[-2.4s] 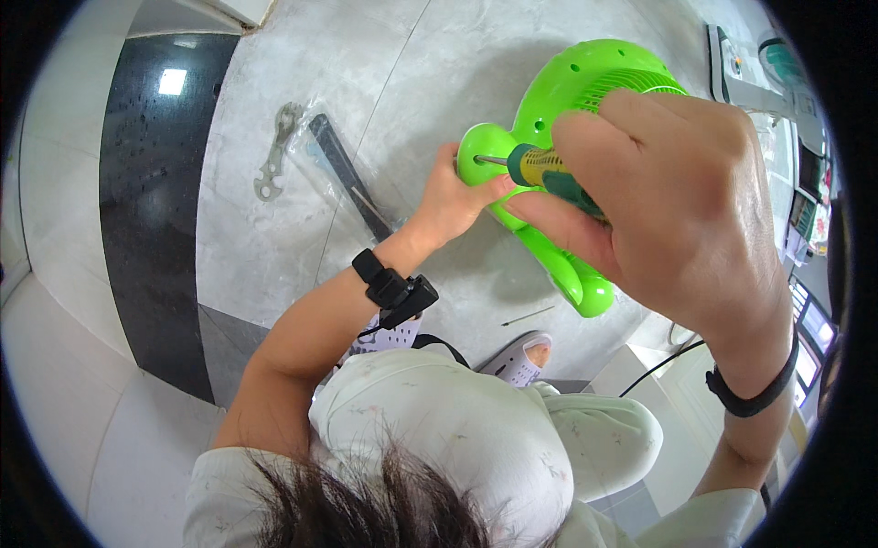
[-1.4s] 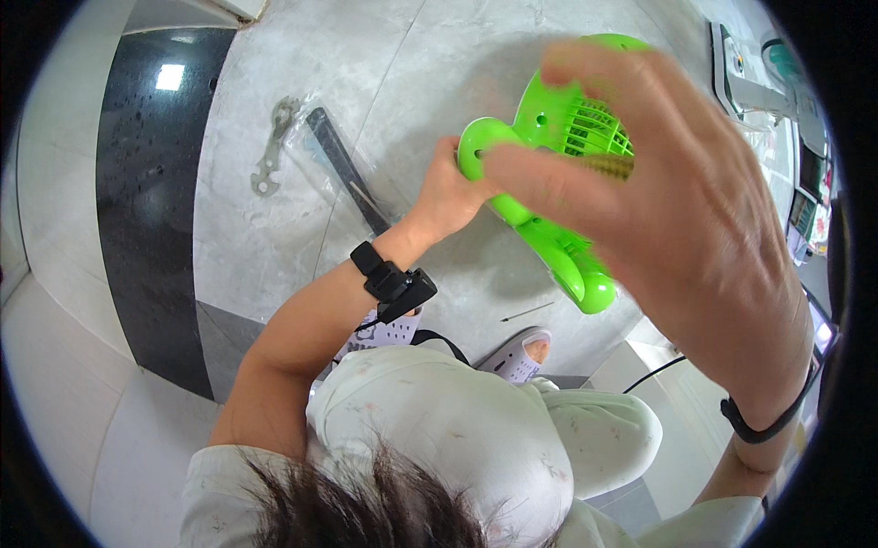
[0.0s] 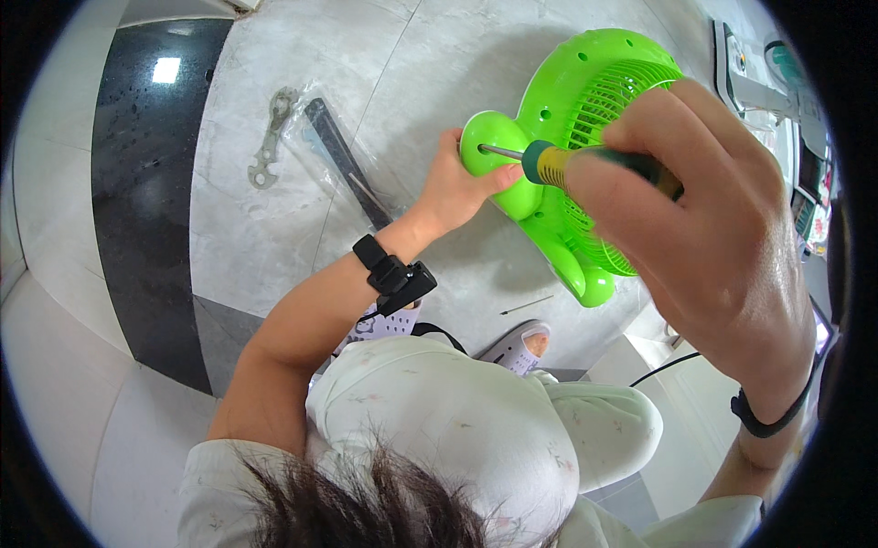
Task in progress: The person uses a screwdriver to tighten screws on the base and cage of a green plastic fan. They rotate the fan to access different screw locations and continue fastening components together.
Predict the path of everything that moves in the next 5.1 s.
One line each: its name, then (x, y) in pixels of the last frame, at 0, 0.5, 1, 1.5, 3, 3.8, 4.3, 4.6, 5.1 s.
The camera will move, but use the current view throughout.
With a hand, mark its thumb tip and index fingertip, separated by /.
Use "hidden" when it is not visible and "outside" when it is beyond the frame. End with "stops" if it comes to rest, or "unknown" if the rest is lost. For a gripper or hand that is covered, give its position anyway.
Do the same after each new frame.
green plastic fan: (601, 148) (602, 148) (605, 150) (603, 150) (618, 159) (618, 159) (617, 169) (618, 173) (621, 179)
yellow and green screwdriver: (556, 166) (545, 165) (552, 160) (553, 166) (509, 143) (410, 223) (498, 196) (477, 173) (506, 173)
left hand: (520, 174)/(479, 135) (517, 178)/(477, 137) (521, 181)/(482, 132) (519, 175)/(478, 135) (504, 160)/(486, 106) (368, 324)/(379, 217) (507, 225)/(459, 190) (480, 197)/(445, 132) (475, 218)/(523, 160)
right hand: (595, 224)/(605, 165) (599, 222)/(594, 162) (613, 225)/(624, 169) (579, 227)/(597, 158) (531, 245)/(559, 177) (535, 271)/(526, 237) (525, 271)/(527, 251) stops

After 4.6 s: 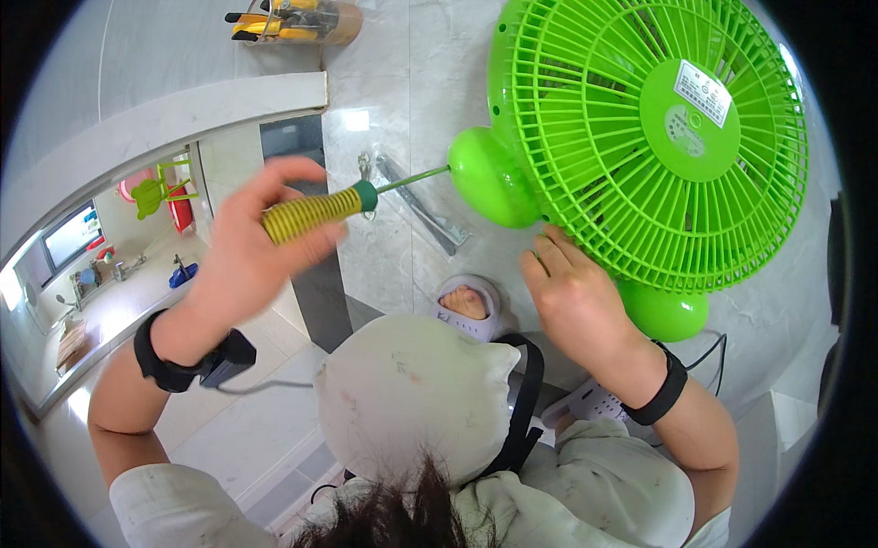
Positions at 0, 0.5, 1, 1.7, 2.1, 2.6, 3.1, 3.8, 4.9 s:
yellow and green screwdriver: (348, 201) (350, 198) (353, 201) (353, 185) (352, 199) (353, 194) (350, 189) (347, 188) (376, 180)
left hand: (318, 219)/(313, 188) (322, 231)/(335, 190) (319, 207)/(332, 181) (318, 206)/(308, 130) (329, 185)/(327, 164) (322, 206)/(326, 182) (330, 205)/(335, 193) (327, 150)/(335, 197) (351, 202)/(376, 169)
right hand: (549, 289)/(535, 263) (540, 286)/(528, 262) (535, 290)/(525, 272) (519, 287)/(527, 281) (520, 289)/(525, 283) (524, 286)/(519, 272) (514, 291)/(525, 280) (543, 274)/(533, 263) (543, 266)/(536, 261)

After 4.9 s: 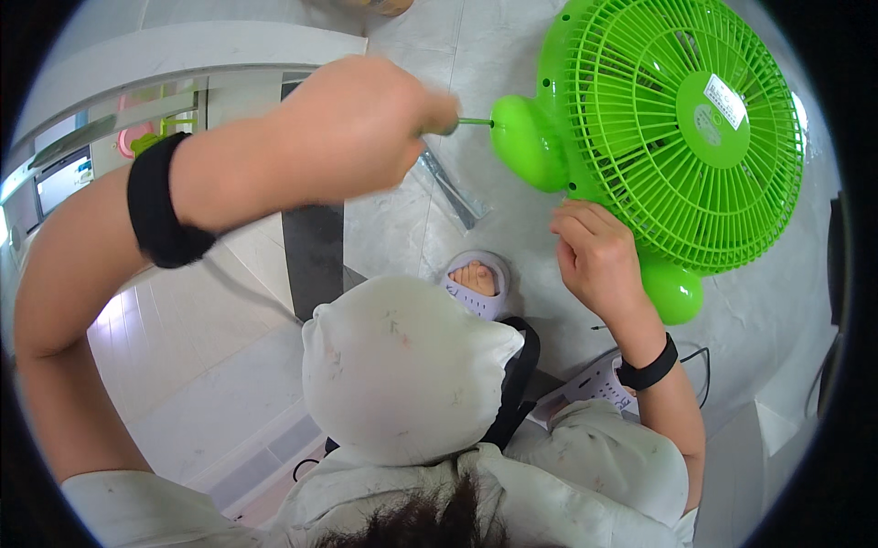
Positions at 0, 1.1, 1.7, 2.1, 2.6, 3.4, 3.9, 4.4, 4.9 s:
yellow and green screwdriver: (442, 123) (426, 113) (420, 108) (425, 103) (432, 86) (427, 109) (431, 95) (393, 76) (398, 137)
left hand: (412, 141)/(446, 113) (432, 112)/(440, 61) (428, 79)/(408, 85) (436, 92)/(426, 60) (434, 61)/(424, 14) (426, 106)/(406, 116) (419, 125)/(414, 108) (328, 114)/(388, 50) (335, 194)/(363, 138)
right hand: (567, 239)/(563, 232) (562, 236)/(560, 227) (559, 234)/(560, 228) (559, 234)/(559, 227) (555, 233)/(556, 223) (560, 228)/(556, 217) (562, 223)/(556, 208) (574, 220)/(565, 205) (690, 271)/(693, 259)

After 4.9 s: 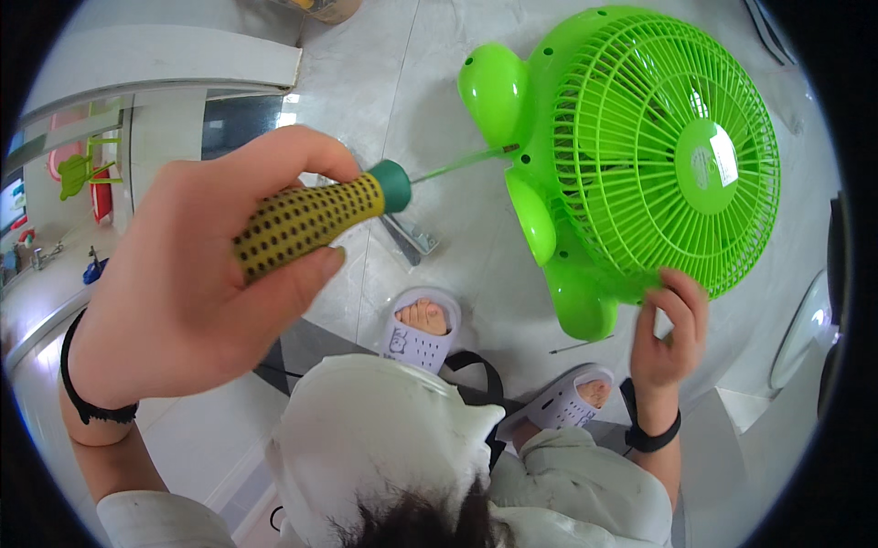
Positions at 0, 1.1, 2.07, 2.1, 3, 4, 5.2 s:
green plastic fan: (639, 162) (644, 155) (638, 159) (639, 159) (642, 155) (659, 144) (657, 140)
yellow and green screwdriver: (368, 195) (416, 209) (321, 254) (326, 256) (347, 259) (460, 197) (407, 124)
left hand: (295, 268)/(324, 196) (332, 294)/(378, 220) (281, 312)/(299, 256) (286, 314)/(304, 259) (309, 322)/(321, 268) (500, 222)/(470, 144) (365, 178)/(389, 104)
right hand: (648, 296)/(653, 290) (639, 300)/(684, 250) (638, 282)/(683, 239) (638, 283)/(684, 241) (654, 290)/(696, 233) (741, 234)/(785, 204) (729, 212)/(762, 189)

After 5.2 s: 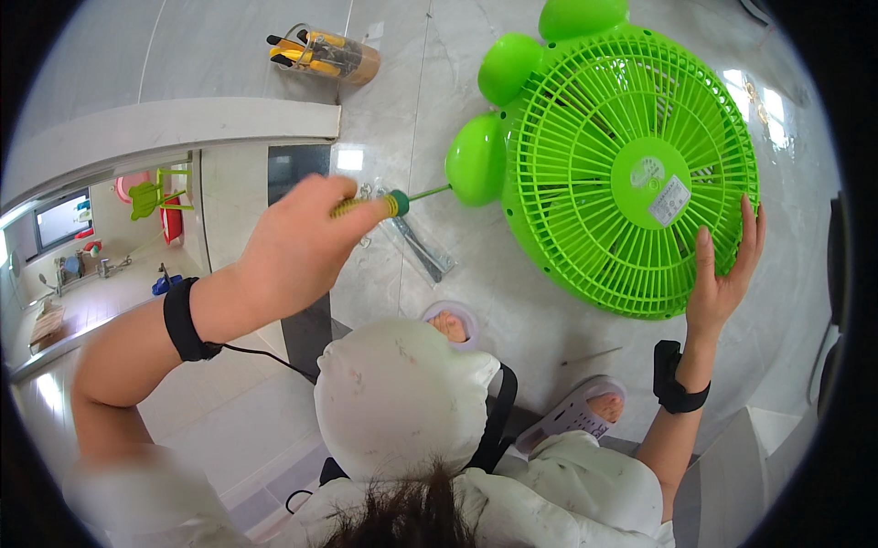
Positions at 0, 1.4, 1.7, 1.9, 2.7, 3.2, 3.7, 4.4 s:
yellow and green screwdriver: (386, 205) (391, 207) (383, 196) (379, 204) (372, 175) (384, 183) (382, 191) (353, 241)
left hand: (365, 241)/(369, 197) (379, 203)/(377, 178) (377, 215)/(373, 190) (365, 208)/(358, 198) (362, 163)/(353, 147) (370, 209)/(368, 177) (360, 218)/(370, 192) (323, 276)/(330, 234)

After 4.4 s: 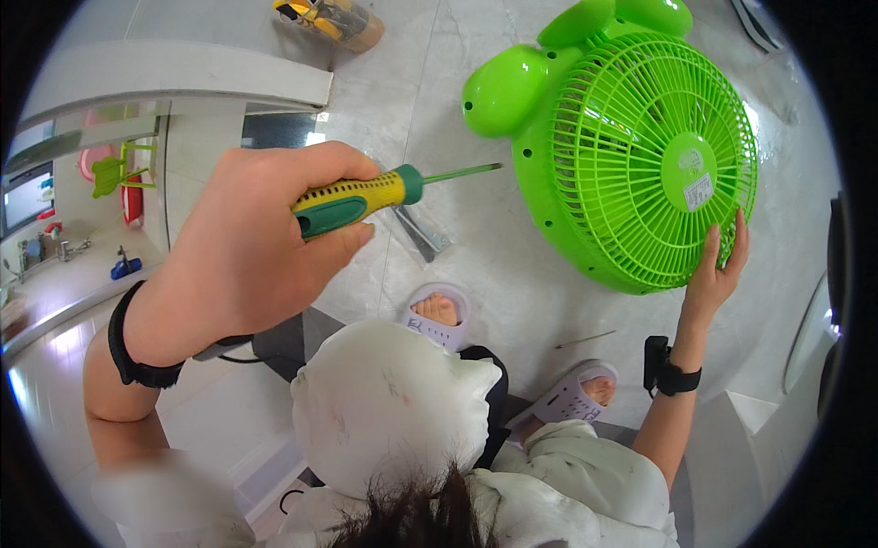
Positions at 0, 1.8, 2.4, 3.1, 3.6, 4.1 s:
green plastic fan: (628, 153) (652, 166) (648, 166) stops
yellow and green screwdriver: (388, 189) (522, 143) (547, 135) (424, 216) (457, 115) (474, 160)
left hand: (344, 230)/(361, 178) (427, 165)/(475, 143) (461, 167)/(479, 139) (399, 208)/(421, 161) (463, 132)/(451, 114) (461, 24)/outside
right hand: (714, 227)/(737, 210) (735, 214)/(771, 196) unknown

